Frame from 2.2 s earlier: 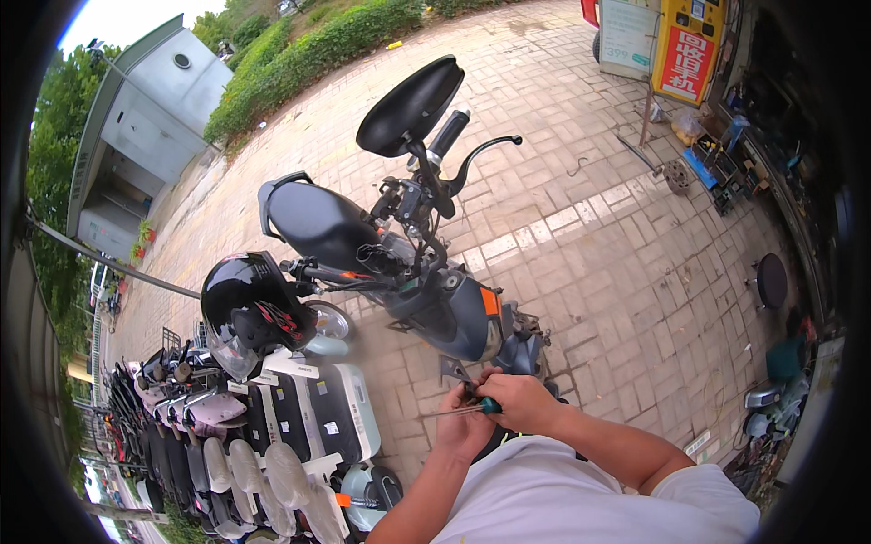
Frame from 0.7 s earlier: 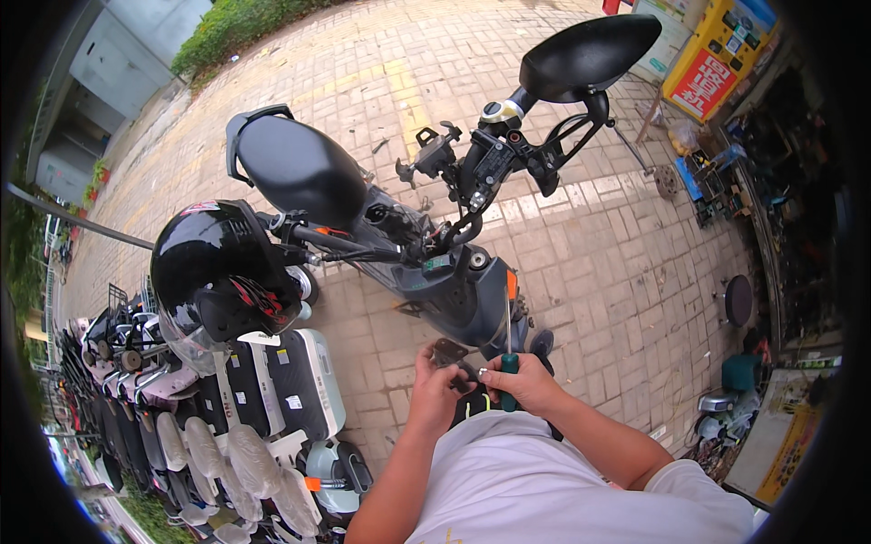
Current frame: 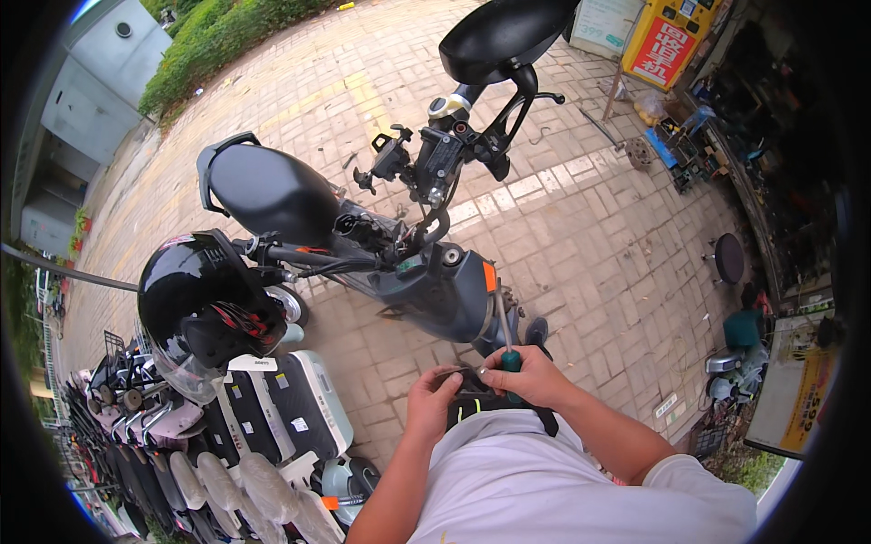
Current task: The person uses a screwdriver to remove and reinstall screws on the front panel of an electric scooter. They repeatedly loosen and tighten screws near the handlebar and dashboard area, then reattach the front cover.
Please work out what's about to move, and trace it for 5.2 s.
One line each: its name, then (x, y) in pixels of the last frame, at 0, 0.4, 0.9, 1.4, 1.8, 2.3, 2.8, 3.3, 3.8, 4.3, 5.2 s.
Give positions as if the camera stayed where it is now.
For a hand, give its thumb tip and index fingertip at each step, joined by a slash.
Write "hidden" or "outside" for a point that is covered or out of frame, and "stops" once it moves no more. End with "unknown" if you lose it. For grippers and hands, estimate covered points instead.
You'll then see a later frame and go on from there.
green-handled screwdriver: (509, 347) (521, 378) (528, 404) (521, 397) (511, 388) (500, 370) (503, 374) (498, 393) (499, 356) (498, 353) (482, 329)
small dark metal bracket: (452, 377) (477, 401) (488, 412) (478, 412) (463, 371) (479, 360) (477, 361) (466, 329) (455, 312) (454, 312) (443, 298)
left hand: (456, 375)/(457, 369) (487, 406)/(487, 386) (503, 422)/(502, 387) (493, 417)/(492, 392) (448, 371)/(451, 358) (463, 364)/(466, 352) (472, 368)/(474, 358) (460, 339)/(457, 330) (464, 323)/(455, 314) (464, 326)/(452, 316) (450, 309)/(438, 304)
right hand: (485, 376)/(485, 375) (505, 410)/(501, 398) (516, 420)/(509, 408) (505, 419)/(498, 406) (495, 404)/(506, 395) (478, 383)/(483, 390) (488, 379)/(499, 384) (513, 421)/(514, 384) (512, 381)/(507, 354) (512, 378)/(509, 351) (496, 351)/(495, 332)

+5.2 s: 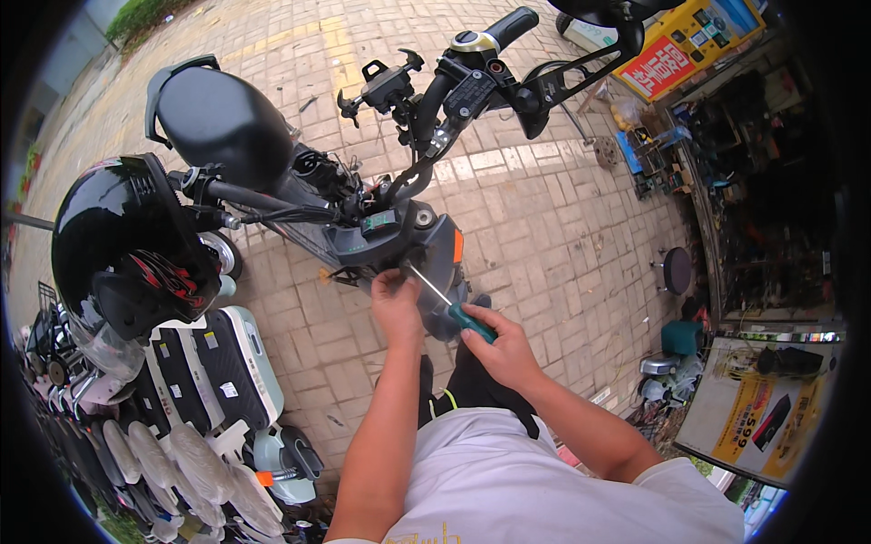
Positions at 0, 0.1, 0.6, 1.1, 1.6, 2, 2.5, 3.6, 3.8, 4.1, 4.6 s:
right hand: (467, 333)/(465, 311) (467, 331)/(465, 308) (467, 332)/(458, 306) (472, 323)/(478, 305) (482, 319)/(488, 307) (484, 317)/(489, 297) (488, 313)/(488, 305) (482, 317)/(474, 308) (473, 322)/(480, 290) (480, 339)/(484, 322) (470, 346)/(478, 323)

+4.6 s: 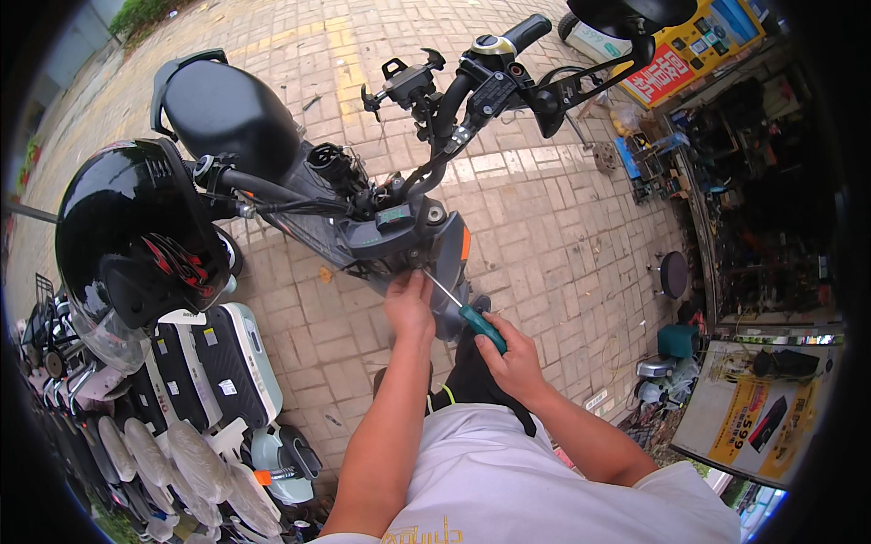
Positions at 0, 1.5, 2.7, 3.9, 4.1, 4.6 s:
green-handled screwdriver: (464, 309) (463, 302) (472, 300) (475, 278) (480, 281) (465, 301)
left hand: (417, 272)/(411, 269) (424, 268)/(436, 270) (455, 289)/(467, 284) (471, 259)/(475, 261) (471, 262)/(474, 263) (456, 293)/(458, 289)
right hand: (479, 340)/(487, 317) (484, 327)/(492, 308) (490, 304)/(487, 312) (491, 288)/(481, 290) (496, 285)/(477, 287) (476, 323)/(480, 310)

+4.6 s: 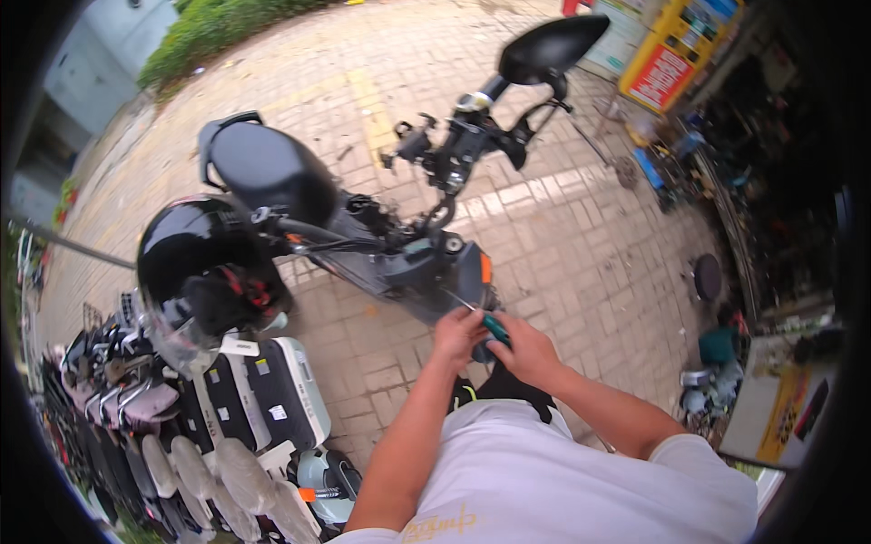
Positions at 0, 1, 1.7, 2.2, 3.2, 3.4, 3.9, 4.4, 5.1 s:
left hand: (479, 312)/(482, 309) (445, 284)/(453, 274) (448, 283)/(455, 271) (448, 281)/(455, 272) (446, 284)/(453, 273) (446, 284)/(453, 272) (464, 304)/(478, 301) (456, 301)/(463, 298) (453, 290)/(453, 285)
right hand: (495, 335)/(499, 323) (496, 324)/(487, 320) (495, 325)/(489, 320) (492, 327)/(485, 320) (491, 333)/(487, 309) (491, 330)/(485, 316) (487, 330)/(481, 313) (497, 346)/(483, 309) (488, 337)/(481, 306)

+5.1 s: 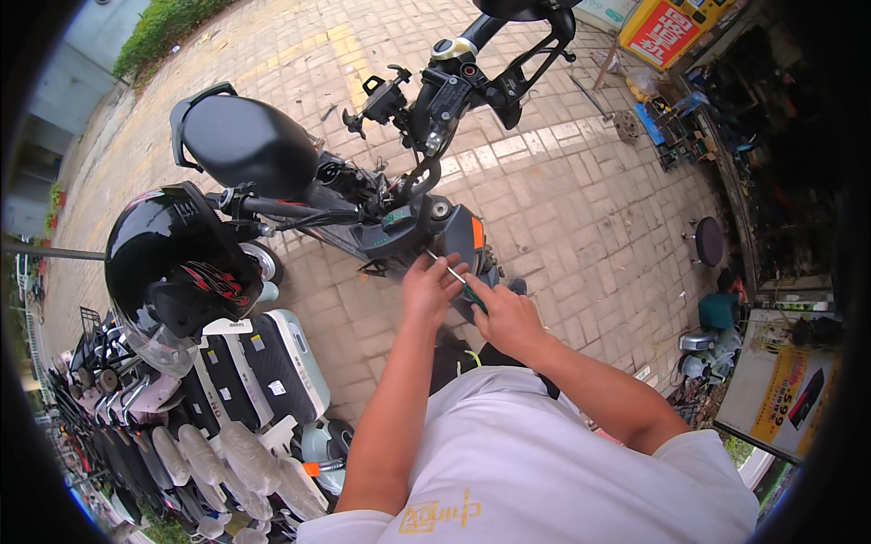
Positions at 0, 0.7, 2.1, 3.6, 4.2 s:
green-handled screwdriver: (464, 283) (480, 251) (492, 258) (483, 261) (481, 264)
left hand: (441, 258)/(442, 252) (458, 232)/(455, 224) (484, 243)/(489, 247) (479, 244)/(480, 242) (487, 249)/(484, 254)
right hand: (480, 311)/(471, 277) (494, 266)/(484, 247) (517, 255)/(504, 274) (496, 271)/(490, 254) (493, 274)/(488, 252)

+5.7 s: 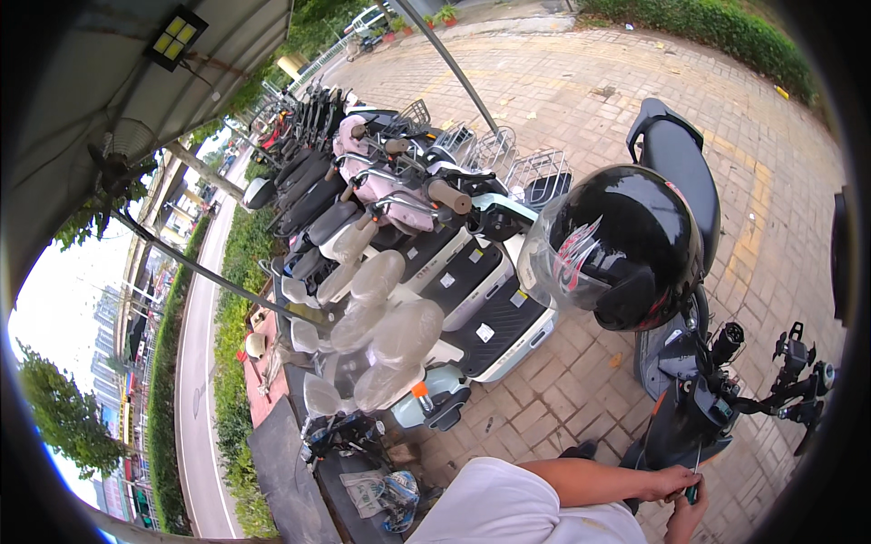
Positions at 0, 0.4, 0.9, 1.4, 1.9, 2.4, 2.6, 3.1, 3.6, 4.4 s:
green-handled screwdriver: (693, 483) (677, 483) (672, 481) (677, 480) (671, 488) (677, 485) (670, 512) outside outside outside
left hand: (700, 475)/(690, 490) (684, 449)/(682, 454) (679, 448)/(679, 448) (677, 469)/(679, 477) (666, 485)/(664, 499) (672, 462)/(666, 472) (642, 423)/(641, 430) (661, 376)/(665, 368) (678, 363)/(679, 359) (670, 344)/(675, 346)
right hand: (683, 489)/(696, 473) (661, 501)/(682, 483) (654, 500)/(676, 482) (666, 494)/(682, 478) (661, 499)/(674, 485) (667, 502)/(680, 493) (652, 528)/(665, 522) outside outside outside

